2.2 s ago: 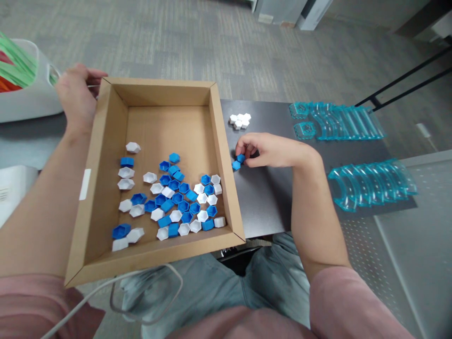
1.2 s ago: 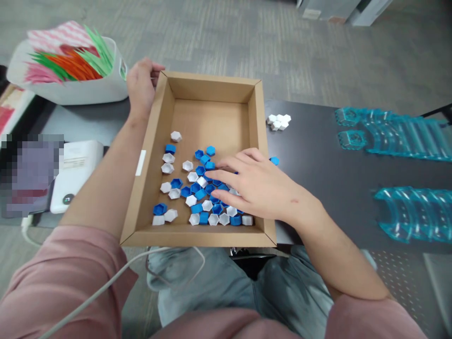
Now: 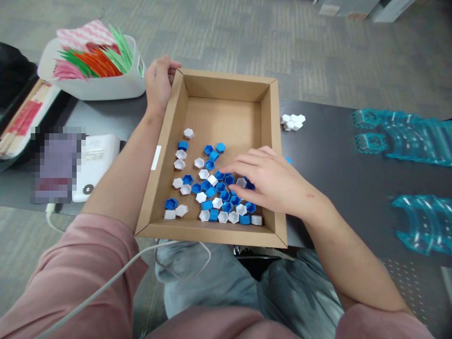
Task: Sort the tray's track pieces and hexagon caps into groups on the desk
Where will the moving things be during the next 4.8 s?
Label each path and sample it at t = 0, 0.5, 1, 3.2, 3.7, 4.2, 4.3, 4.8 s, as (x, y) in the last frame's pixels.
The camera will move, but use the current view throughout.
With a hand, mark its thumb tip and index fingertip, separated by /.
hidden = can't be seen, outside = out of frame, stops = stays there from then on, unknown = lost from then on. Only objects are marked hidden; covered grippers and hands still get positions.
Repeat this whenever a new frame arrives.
blue hexagon cap: hidden (231, 180) (245, 160) (297, 164) stops
blue hexagon cap: hidden hidden hidden hidden hidden (242, 191) (253, 181) (315, 133)
right hand: (230, 185)/(219, 176) (231, 186)/(223, 181) (245, 167)/(232, 158) (299, 160)/(299, 152) (236, 204)/(234, 198) (243, 195)/(238, 197) (250, 185)/(248, 189) (299, 145)/(303, 128)

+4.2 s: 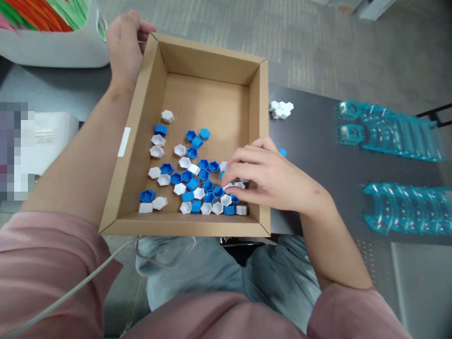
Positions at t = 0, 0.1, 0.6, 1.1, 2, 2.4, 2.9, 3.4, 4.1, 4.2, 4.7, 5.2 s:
blue hexagon cap: (226, 180) (238, 169) (303, 117) (282, 167) (276, 161) stops
blue hexagon cap: hidden hidden (213, 165) (213, 165) (213, 165) (213, 165) (213, 165) (213, 165) (214, 163) (227, 156) (302, 161) (284, 165)
left hand: (125, 19)/(152, 30) (126, 19)/(152, 31) (129, 22)/(151, 32) (134, 26)/(151, 31) (133, 22)/(153, 33) (134, 22)/(153, 34) (134, 22)/(153, 33) (135, 24)/(152, 32) (137, 20)/(150, 32) (137, 19)/(150, 32) (136, 24)/(151, 32) (133, 22)/(153, 33)
right hand: (227, 184)/(223, 187) (235, 174)/(233, 178) (287, 130)/(291, 112) (277, 175)/(278, 163) (279, 167)/(273, 164) (279, 166)/(274, 164) (277, 165)/(272, 162) (289, 164)/(283, 161) (216, 167)/(215, 163) (227, 165)/(231, 157) (300, 163)/(307, 163) (283, 169)/(289, 170)

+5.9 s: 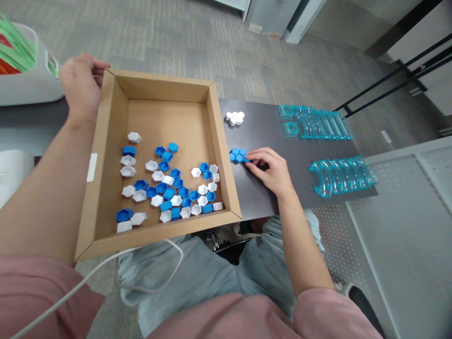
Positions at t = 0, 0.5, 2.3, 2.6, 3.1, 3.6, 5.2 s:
blue hexagon cap: hidden (204, 167) (254, 148) (249, 153) stops
blue hexagon cap: hidden hidden (167, 156) (167, 156) (167, 156) (167, 156) (269, 139)
right hand: (247, 164)/(244, 161) (251, 161)/(250, 158) (252, 154)/(252, 147) (250, 158)/(248, 152) (250, 157)/(250, 147) (196, 150)/(193, 149) (262, 145)/(264, 136)

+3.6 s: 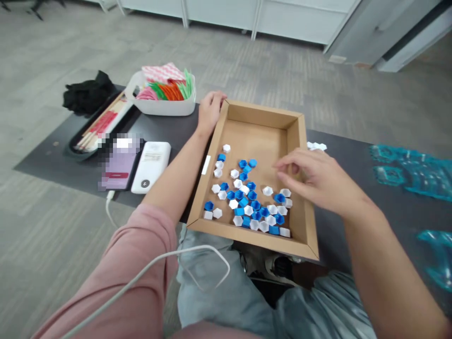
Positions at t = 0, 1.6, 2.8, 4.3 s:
blue hexagon cap: (247, 169) (358, 181) (337, 201) (332, 197)
right hand: (280, 173)/(276, 171) (349, 185)/(350, 175) (333, 205)/(343, 203) (347, 197)/(349, 194)

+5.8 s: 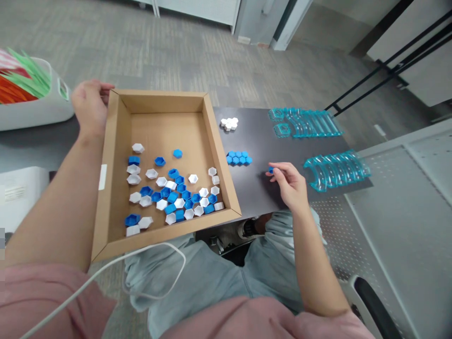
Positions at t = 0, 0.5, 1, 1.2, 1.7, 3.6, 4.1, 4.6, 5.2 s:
blue hexagon cap: (271, 170) (248, 172) (245, 169) stops
white hexagon cap: (193, 179) (193, 179) (193, 179) (193, 179) (193, 179) (241, 125) stops
right hand: (271, 169)/(268, 166) (249, 176)/(249, 170) (249, 173)/(245, 170) (250, 172)/(245, 169) (250, 172)/(245, 166) (239, 130)/(243, 122) (240, 131)/(241, 119) (238, 130)/(241, 117) (197, 164)/(194, 161)

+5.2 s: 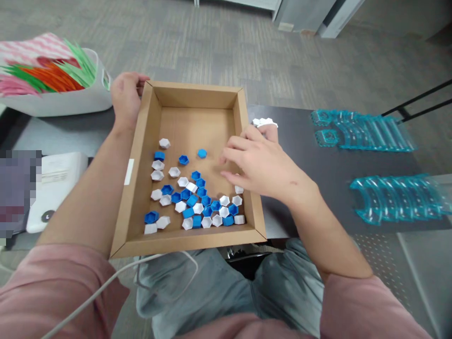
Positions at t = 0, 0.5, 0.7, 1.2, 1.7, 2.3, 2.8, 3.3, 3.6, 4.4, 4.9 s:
white hexagon cap: (234, 178) (232, 178) (230, 187) (233, 190) (226, 177) (285, 120) (282, 123) (277, 121) (275, 122) (280, 120) (280, 120)
white hexagon cap: (225, 201) (225, 201) (225, 201) (225, 201) (225, 201) (225, 201) (225, 201) (225, 201) (225, 201) (224, 183) (221, 172)
right hand: (222, 170)/(220, 165) (220, 175)/(227, 176) (232, 160)/(236, 163) (232, 192)/(231, 192) (224, 180)/(219, 177) (280, 125)/(283, 116) (281, 131)/(280, 119) (275, 121)/(277, 122) (276, 120)/(276, 122) (228, 186)/(228, 182) (229, 182)/(224, 186)

